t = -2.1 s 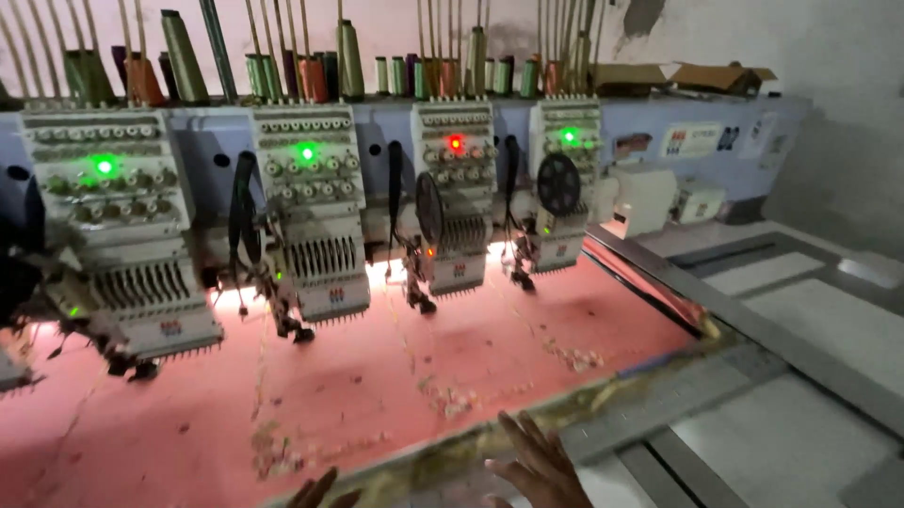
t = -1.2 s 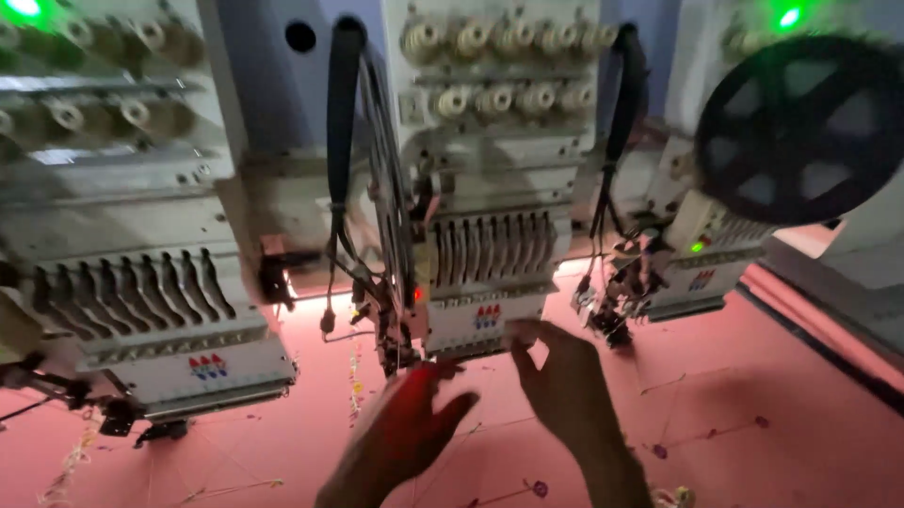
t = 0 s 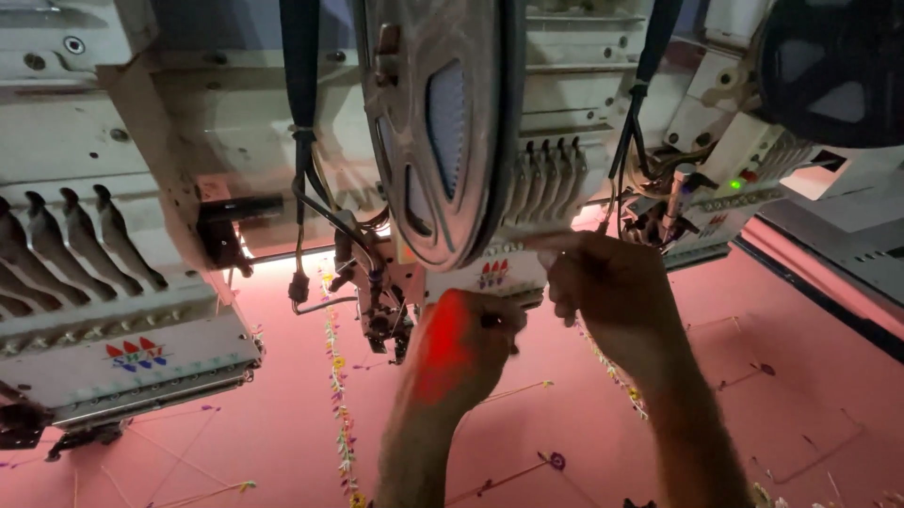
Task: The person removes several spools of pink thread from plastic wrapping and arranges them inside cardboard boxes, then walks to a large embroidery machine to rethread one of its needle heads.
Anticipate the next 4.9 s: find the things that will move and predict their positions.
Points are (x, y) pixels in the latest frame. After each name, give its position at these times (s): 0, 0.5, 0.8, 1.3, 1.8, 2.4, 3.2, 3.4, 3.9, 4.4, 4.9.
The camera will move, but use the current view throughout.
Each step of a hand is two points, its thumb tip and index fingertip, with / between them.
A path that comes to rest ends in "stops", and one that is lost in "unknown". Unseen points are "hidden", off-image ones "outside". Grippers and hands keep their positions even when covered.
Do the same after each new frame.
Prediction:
thin embroidery thread: (520, 289) (509, 322) (509, 306) (515, 304) (517, 291) (520, 292) (535, 274) (538, 259) (524, 255) (521, 263) (509, 334)
left hand: (498, 321)/(522, 332) (516, 313)/(507, 352) (502, 297)/(502, 312) (523, 292)/(515, 295) (507, 287)/(519, 293) (513, 292)/(513, 289) (518, 284)/(525, 283) (512, 293)/(520, 281) (500, 270)/(510, 265) (504, 267)/(513, 268) (503, 341)/(492, 347)
right hand: (537, 278)/(518, 263) (523, 325)/(487, 282) (527, 310)/(506, 304) (534, 306)/(523, 299) (542, 293)/(534, 286) (543, 294)/(531, 284) (562, 270)/(553, 259) (561, 260)/(557, 249) (554, 254)/(548, 242) (542, 258)/(530, 246) (526, 337)/(512, 343)

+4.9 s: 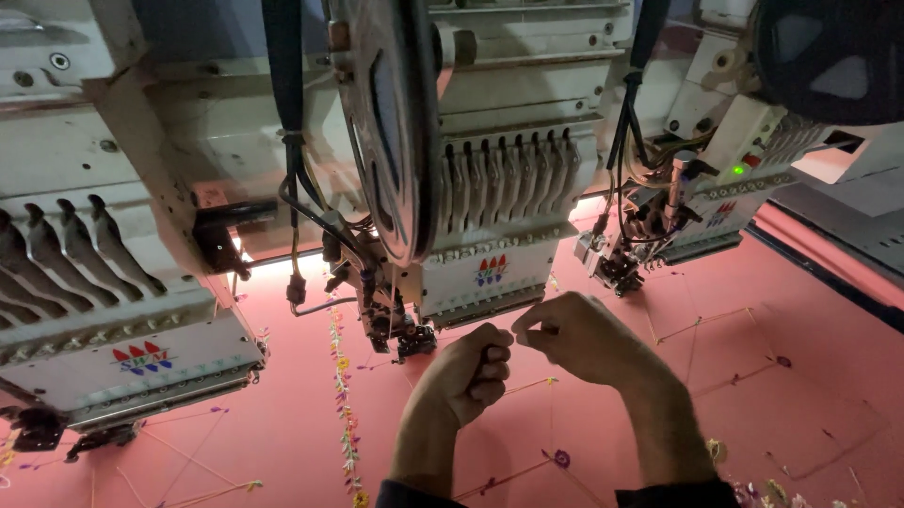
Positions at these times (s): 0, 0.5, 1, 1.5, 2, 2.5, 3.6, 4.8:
thin embroidery thread: (513, 330) (513, 307) (510, 308) (505, 310) (497, 348) (496, 332) (511, 351) (503, 371)
left hand: (507, 337)/(496, 344) (497, 317)/(496, 319) (487, 318)/(499, 323) (494, 315)/(499, 323) (492, 344)/(492, 350) (486, 338)/(491, 340) (498, 369)/(504, 364) (491, 386)/(502, 390)
right hand: (530, 332)/(516, 339) (532, 293)/(526, 298) (524, 297)/(519, 293) (516, 300)/(512, 300) (509, 353)/(500, 344) (509, 334)/(510, 329) (519, 337)/(514, 336) (519, 357)/(509, 356)

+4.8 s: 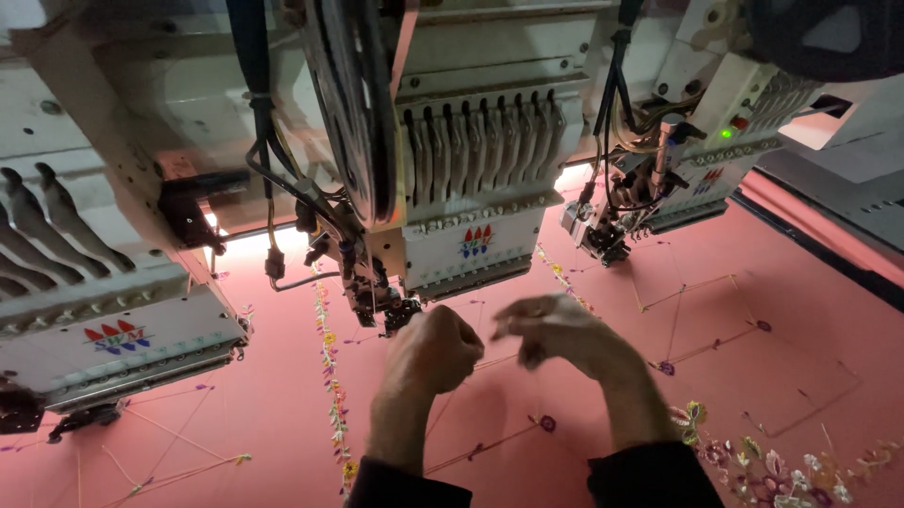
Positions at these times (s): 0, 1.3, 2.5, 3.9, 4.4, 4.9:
thin embroidery thread: (489, 340) (480, 348) (489, 302) (484, 304) stops
left hand: (478, 355)/(488, 358) (488, 319)/(478, 350) (471, 317)/(479, 301) (484, 320)/(469, 348) (476, 320)/(467, 342) (475, 329)/(466, 337)
right hand: (504, 326)/(495, 325) (489, 352)/(482, 354) (498, 308)/(496, 305) (491, 309)/(489, 299) stops

